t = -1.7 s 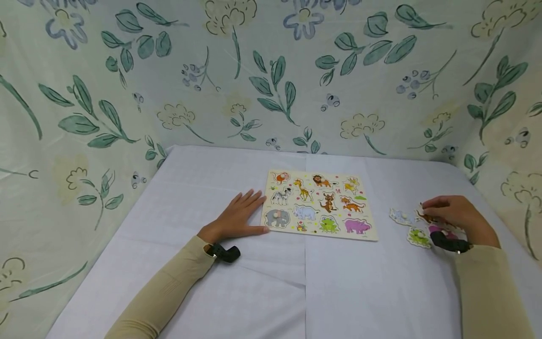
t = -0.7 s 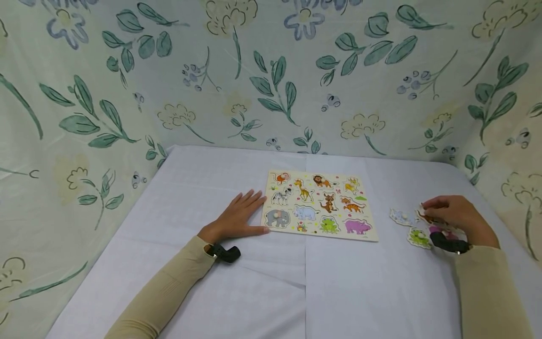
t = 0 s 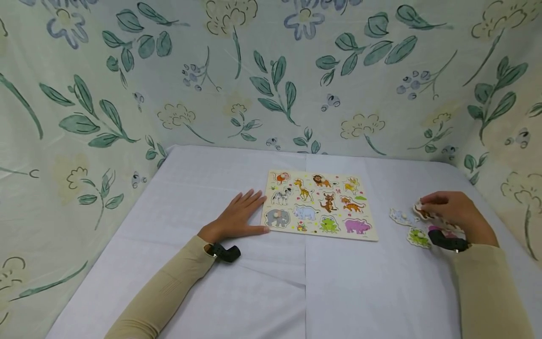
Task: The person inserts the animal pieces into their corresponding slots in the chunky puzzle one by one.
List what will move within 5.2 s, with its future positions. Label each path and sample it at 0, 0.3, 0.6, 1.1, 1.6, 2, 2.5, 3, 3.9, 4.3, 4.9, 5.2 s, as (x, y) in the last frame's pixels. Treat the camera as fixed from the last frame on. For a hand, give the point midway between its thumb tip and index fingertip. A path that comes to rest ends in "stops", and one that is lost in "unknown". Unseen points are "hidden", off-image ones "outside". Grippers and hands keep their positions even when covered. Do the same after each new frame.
brown kangaroo puzzle piece: (424, 212) (421, 210) (417, 209) (410, 208) (401, 207) (396, 206) (384, 206) (376, 207) (359, 209) (353, 208) (340, 205) (335, 205)
right hand: (427, 206) (423, 205) (420, 202) (413, 201) (405, 200) (398, 199) (387, 200) (378, 201) (361, 205) (355, 205) (343, 202) (338, 201)

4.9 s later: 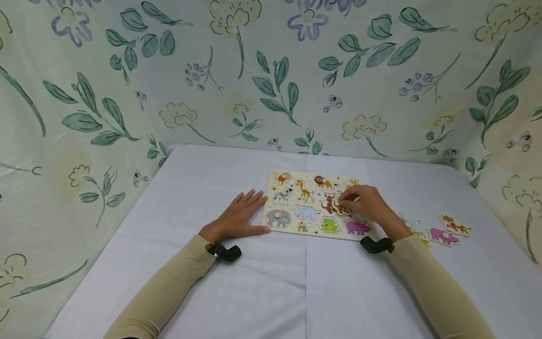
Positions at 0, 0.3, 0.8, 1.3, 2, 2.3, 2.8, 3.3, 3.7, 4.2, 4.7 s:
brown kangaroo puzzle piece: (341, 206) (336, 206) (331, 205) stops
right hand: (345, 203) (339, 202) (334, 200) stops

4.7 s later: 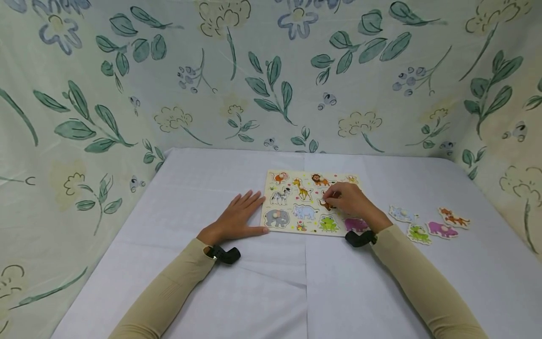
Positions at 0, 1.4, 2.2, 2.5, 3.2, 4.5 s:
right hand: (330, 200) (336, 196) (358, 187) (365, 190) (375, 190) (395, 201)

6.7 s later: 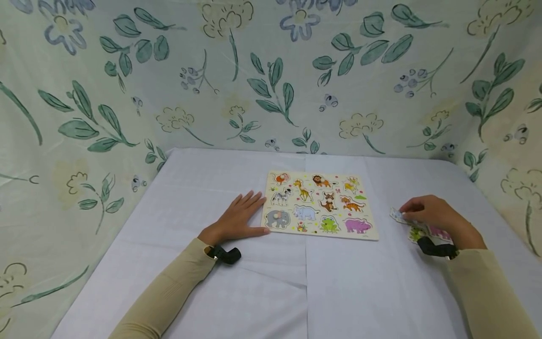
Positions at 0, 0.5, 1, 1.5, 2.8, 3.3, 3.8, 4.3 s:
light blue rhino puzzle piece: (401, 217) (401, 217) (400, 216) (398, 214) (380, 208) (374, 210) (372, 209) (362, 205)
right hand: (408, 215) (408, 216) (408, 214) (405, 212) (386, 207) (380, 209) (378, 208) (368, 205)

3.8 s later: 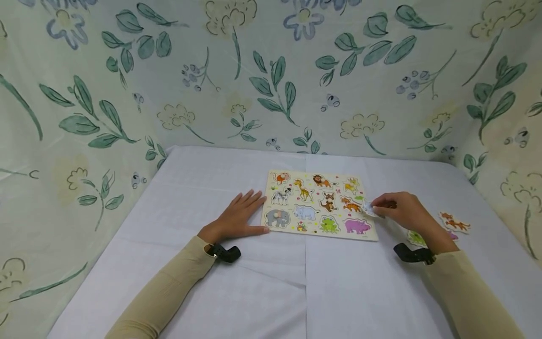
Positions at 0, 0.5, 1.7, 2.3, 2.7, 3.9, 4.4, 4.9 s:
light blue rhino puzzle piece: (372, 210) (362, 206) (335, 199) (325, 197) (318, 195) (310, 202) (306, 207) (305, 211)
right hand: (378, 209) (368, 206) (341, 199) (331, 197) (322, 195) (314, 203) (311, 207) (309, 211)

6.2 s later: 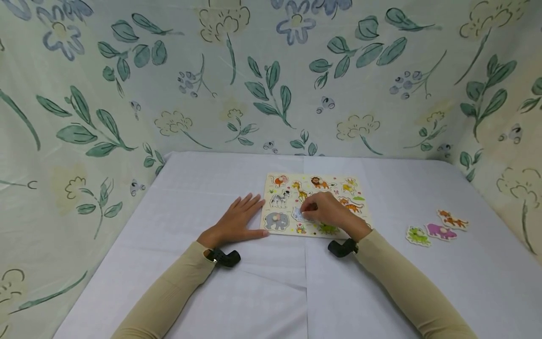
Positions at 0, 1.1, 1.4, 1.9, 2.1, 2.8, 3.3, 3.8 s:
right hand: (306, 214) (306, 215) (306, 214) (309, 207) (311, 203) (327, 200) (346, 202) (365, 205)

